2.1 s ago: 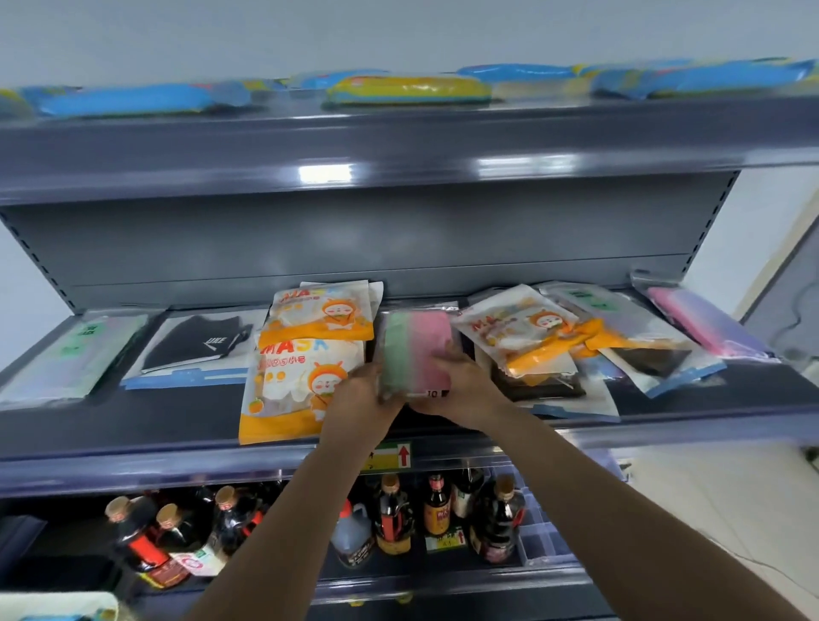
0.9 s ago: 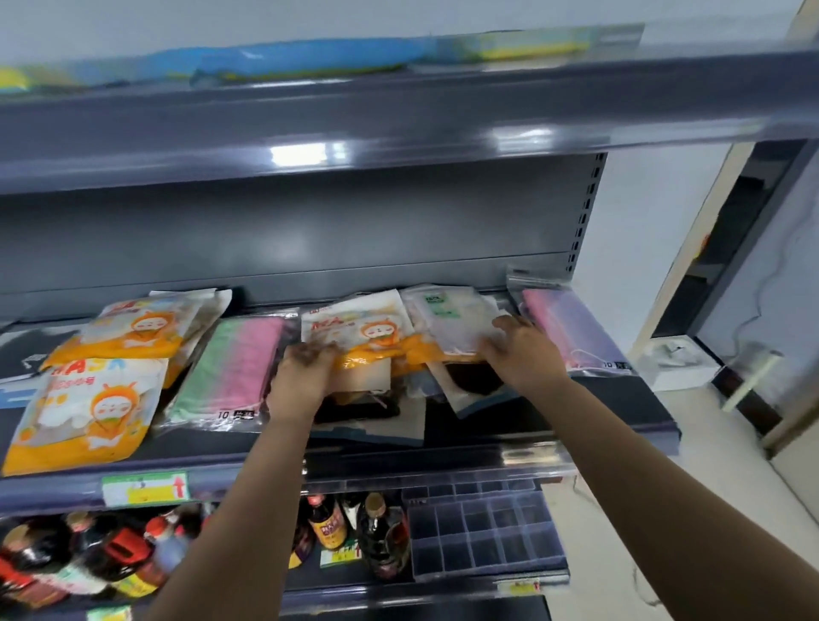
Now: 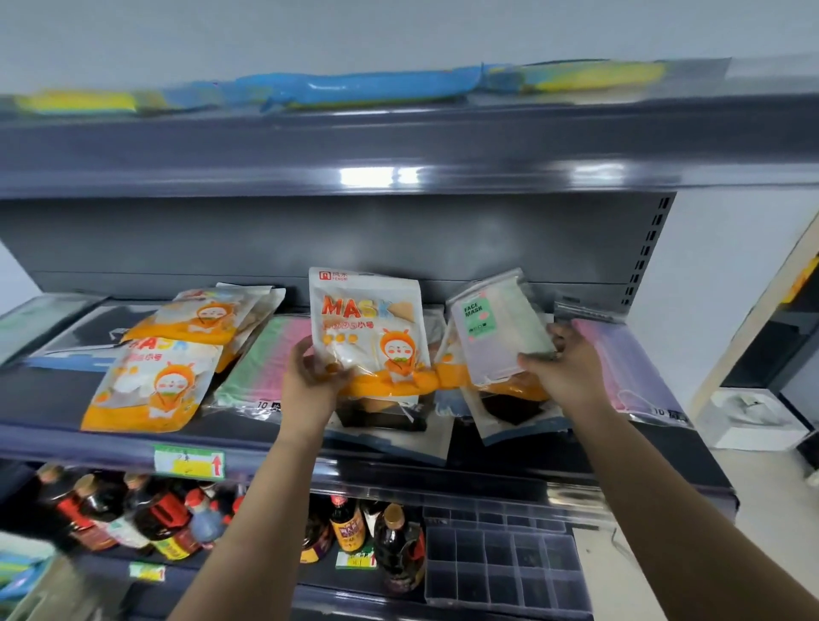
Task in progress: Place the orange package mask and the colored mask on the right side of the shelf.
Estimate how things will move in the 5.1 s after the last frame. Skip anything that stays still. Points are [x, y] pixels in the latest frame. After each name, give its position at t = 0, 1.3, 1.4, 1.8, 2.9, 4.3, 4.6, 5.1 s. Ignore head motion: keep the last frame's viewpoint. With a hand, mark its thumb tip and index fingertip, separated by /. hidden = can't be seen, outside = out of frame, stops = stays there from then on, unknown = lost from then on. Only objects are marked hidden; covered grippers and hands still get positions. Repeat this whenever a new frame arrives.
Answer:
orange cartoon mask pack: [371, 333] [126, 348] [134, 341] [178, 313] [193, 313] stops
pastel mask pack with green label: [499, 328] [242, 314] [243, 305] [249, 264] [18, 294] [16, 331] stops
left hand: [356, 371]/[322, 338] [68, 383]/[52, 358] [78, 372]/[63, 349] [124, 317]/[123, 311] outside [5, 320]/[18, 293] [66, 329]/[87, 288] [214, 400]/[239, 353]
right hand: [518, 359]/[540, 326] [233, 361]/[279, 325] [235, 347]/[278, 313] [242, 296]/[277, 272] outside/[15, 297] [11, 330]/[37, 298] [88, 352]/[120, 314] [252, 438]/[294, 390]

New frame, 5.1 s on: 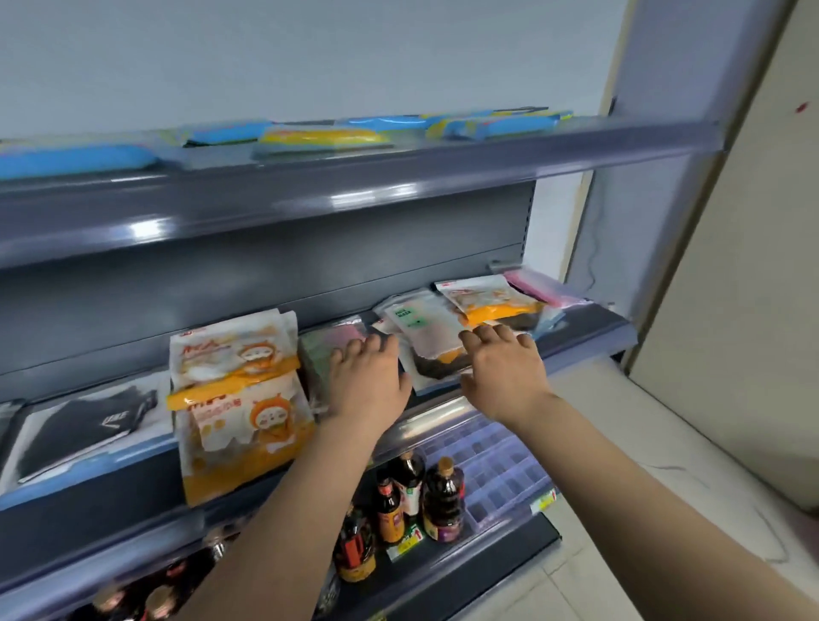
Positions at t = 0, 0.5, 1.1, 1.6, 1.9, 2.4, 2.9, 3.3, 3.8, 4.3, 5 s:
orange cartoon mask pack: [486, 298] [486, 298] [486, 298] [486, 298] [484, 305] [482, 306] [456, 316] [373, 385] [274, 443] [218, 395] [224, 327]
pink and purple mask pack: [543, 286] [543, 286] [543, 286] [543, 286] [547, 286] [540, 287] [526, 280] [450, 324] [377, 355] [360, 352] [356, 356]
left hand: [408, 365]/[393, 332] [479, 323]/[464, 301] [499, 295]/[481, 279] [502, 296]/[467, 288] [507, 302]/[464, 299] [511, 304]/[475, 305] [492, 322]/[456, 323] [411, 396]/[354, 405] [298, 470]/[234, 481] [229, 415]/[176, 421] [205, 359]/[183, 349]
right hand: [460, 369]/[461, 332] [525, 329]/[525, 304] [551, 297]/[551, 280] [565, 293]/[565, 280] [565, 299]/[566, 278] [571, 291]/[565, 295] [562, 287]/[559, 270] [496, 329]/[486, 309] [417, 361]/[418, 336] [333, 351]/[334, 328] [269, 341]/[267, 315]

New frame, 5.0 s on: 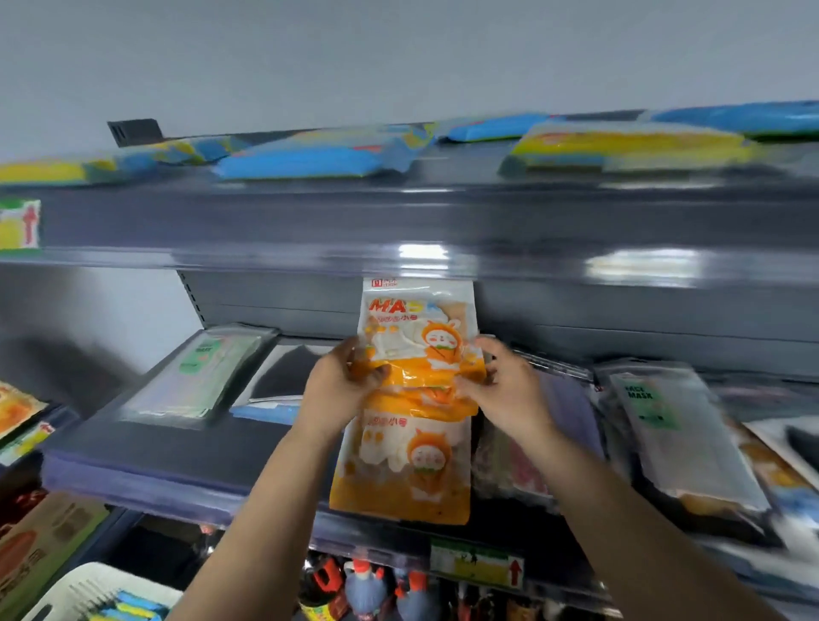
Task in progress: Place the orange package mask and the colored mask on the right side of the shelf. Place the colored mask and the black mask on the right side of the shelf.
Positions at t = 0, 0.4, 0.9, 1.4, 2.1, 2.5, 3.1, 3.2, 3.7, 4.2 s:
orange cartoon mask pack: [420, 333] [418, 343] [417, 351] stops
pastel mask pack with green label: [685, 433] [685, 433] [685, 433] [685, 433] [695, 427] [710, 422] [757, 436] [762, 441] [667, 511] [434, 567]
black UKE mask pack: [796, 448] [796, 448] [796, 448] [796, 448] outside [818, 475] outside outside [781, 513] [609, 503]
left hand: [387, 368]/[374, 348] [409, 366]/[402, 337] [587, 459]/[589, 400] [729, 505]/[701, 455] [699, 459]/[661, 410] [727, 449]/[647, 403] [715, 456]/[688, 435] [713, 463]/[683, 440] [628, 543]/[576, 504] [415, 606]/[364, 569]
right hand: [452, 375]/[461, 343] [487, 397]/[506, 382] [659, 491]/[681, 447] outside outside outside outside outside outside [744, 527]/[751, 502]

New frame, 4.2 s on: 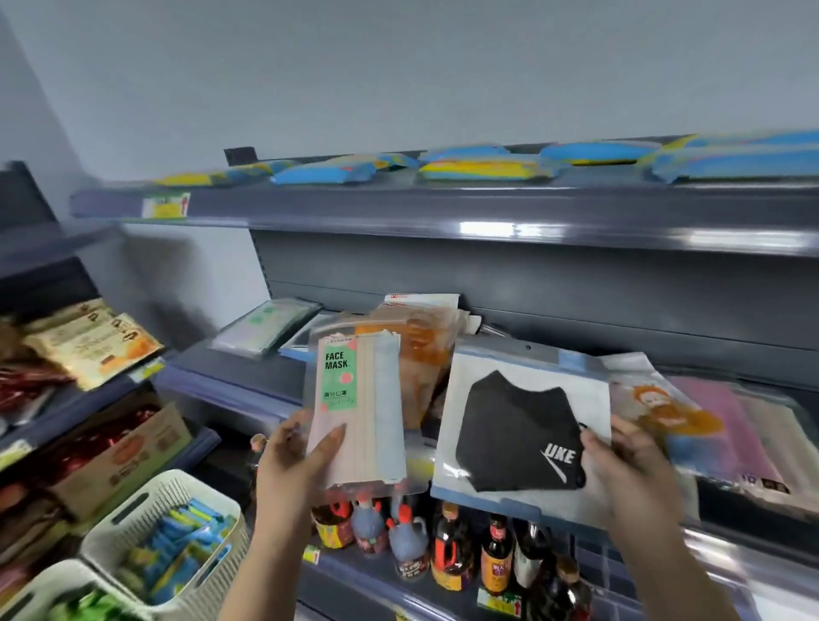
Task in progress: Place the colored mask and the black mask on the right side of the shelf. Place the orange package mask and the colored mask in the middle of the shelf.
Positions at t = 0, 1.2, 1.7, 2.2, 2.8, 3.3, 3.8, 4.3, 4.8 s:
pastel mask pack with green label: [358, 407] [143, 382] [219, 342] [261, 333] [261, 324] stops
black UKE mask pack: [522, 433] [280, 355] [310, 332] [309, 340] [307, 334] [312, 338] stops
orange cartoon mask pack: [655, 399] [655, 399] [655, 399] [655, 399] [655, 399] [655, 399] [655, 399] [655, 399] [630, 399]
left hand: [348, 433]/[326, 418] [104, 392]/[94, 383] [179, 343]/[174, 336] [220, 327]/[221, 318] [239, 320]/[247, 302] [324, 360]/[346, 329] [452, 440]/[473, 401] [594, 434]/[601, 397] [623, 403]/[615, 374]
right hand: [582, 431]/[588, 414] [292, 342]/[316, 324] [315, 315]/[331, 293] [280, 331]/[297, 314] [272, 335]/[293, 319] [332, 413]/[359, 395] [489, 486]/[535, 447] [642, 468]/[686, 441] [716, 449]/[753, 437]

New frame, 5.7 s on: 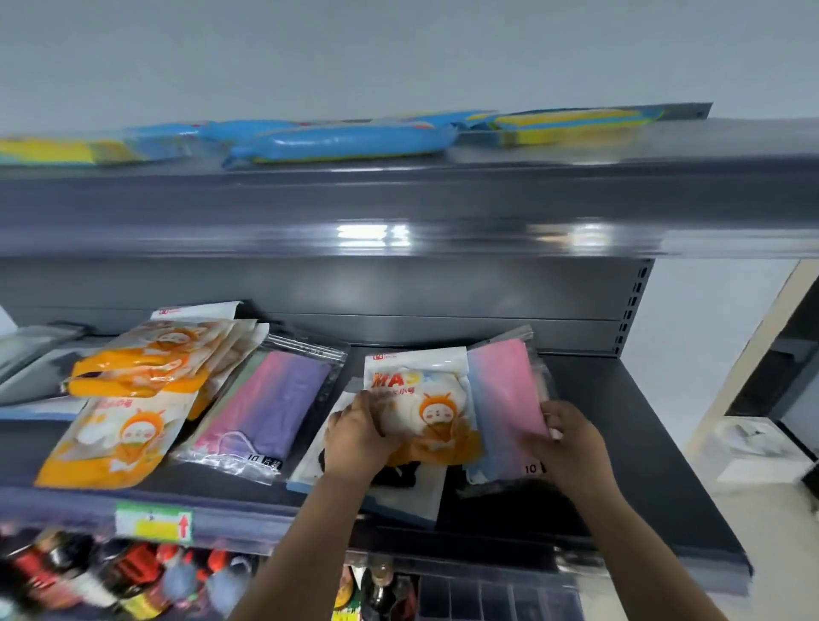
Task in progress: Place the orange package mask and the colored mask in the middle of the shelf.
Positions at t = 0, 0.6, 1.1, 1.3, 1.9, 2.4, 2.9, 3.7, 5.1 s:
orange cartoon mask pack: [422, 406] [337, 399] [136, 416] [110, 413] [163, 380] [179, 416] [97, 466] [154, 328] [180, 331]
blue and pink mask pack: [507, 410] [470, 378] [316, 386] [287, 382] [274, 396] stops
black UKE mask pack: [384, 474] [384, 474] [384, 474] [384, 474] [384, 474] [380, 443] [392, 413] [247, 329] [24, 395]
left hand: [411, 433]/[378, 395] [301, 413]/[282, 390] [69, 448]/[28, 433] [39, 443]/outside [88, 396]/[60, 377] [93, 439]/[67, 413] outside [63, 341]/[45, 328] outside
right hand: [520, 435]/[527, 418] [490, 411]/[499, 384] [325, 406]/[337, 386] [290, 400]/[302, 386] [319, 411]/[353, 386] [374, 476]/[429, 425] [415, 427]/[435, 407] [257, 343]/[265, 330] outside/[24, 383]

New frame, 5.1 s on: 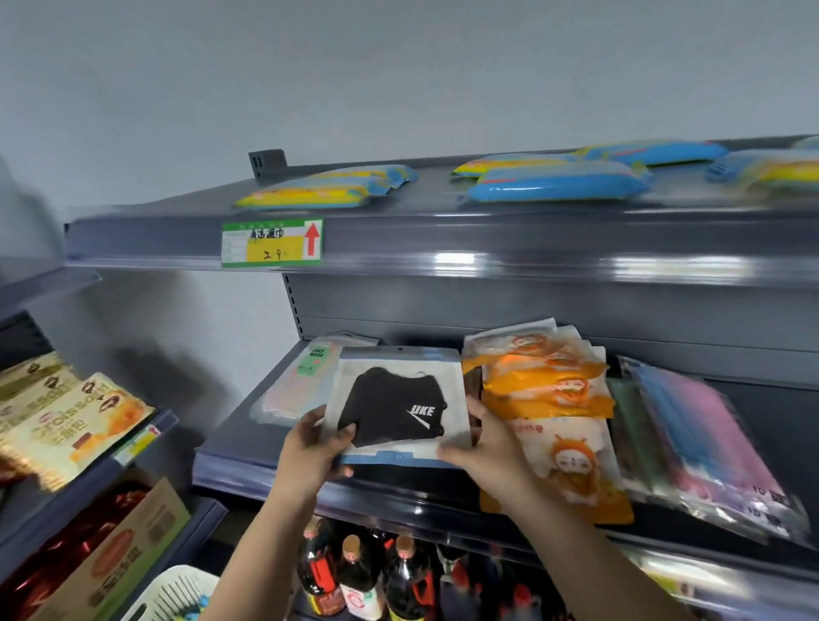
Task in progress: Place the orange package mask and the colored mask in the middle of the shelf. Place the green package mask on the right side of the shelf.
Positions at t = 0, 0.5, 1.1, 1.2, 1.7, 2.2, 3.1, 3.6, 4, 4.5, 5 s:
black UKE mask pack: [397, 407] [406, 401] [414, 387] [403, 383] stops
beige mask pack with green label: outside outside outside outside outside outside outside outside outside outside [306, 586]
left hand: [355, 428]/[342, 408] [370, 424]/[363, 386] [409, 396]/[416, 365] [441, 399]/[444, 378] outside outside outside outside outside outside outside
right hand: [435, 452]/[452, 400] [390, 433]/[405, 397] [431, 414]/[426, 389] [458, 429]/[462, 403] outside outside outside outside outside outside/[593, 571] outside/[378, 528]

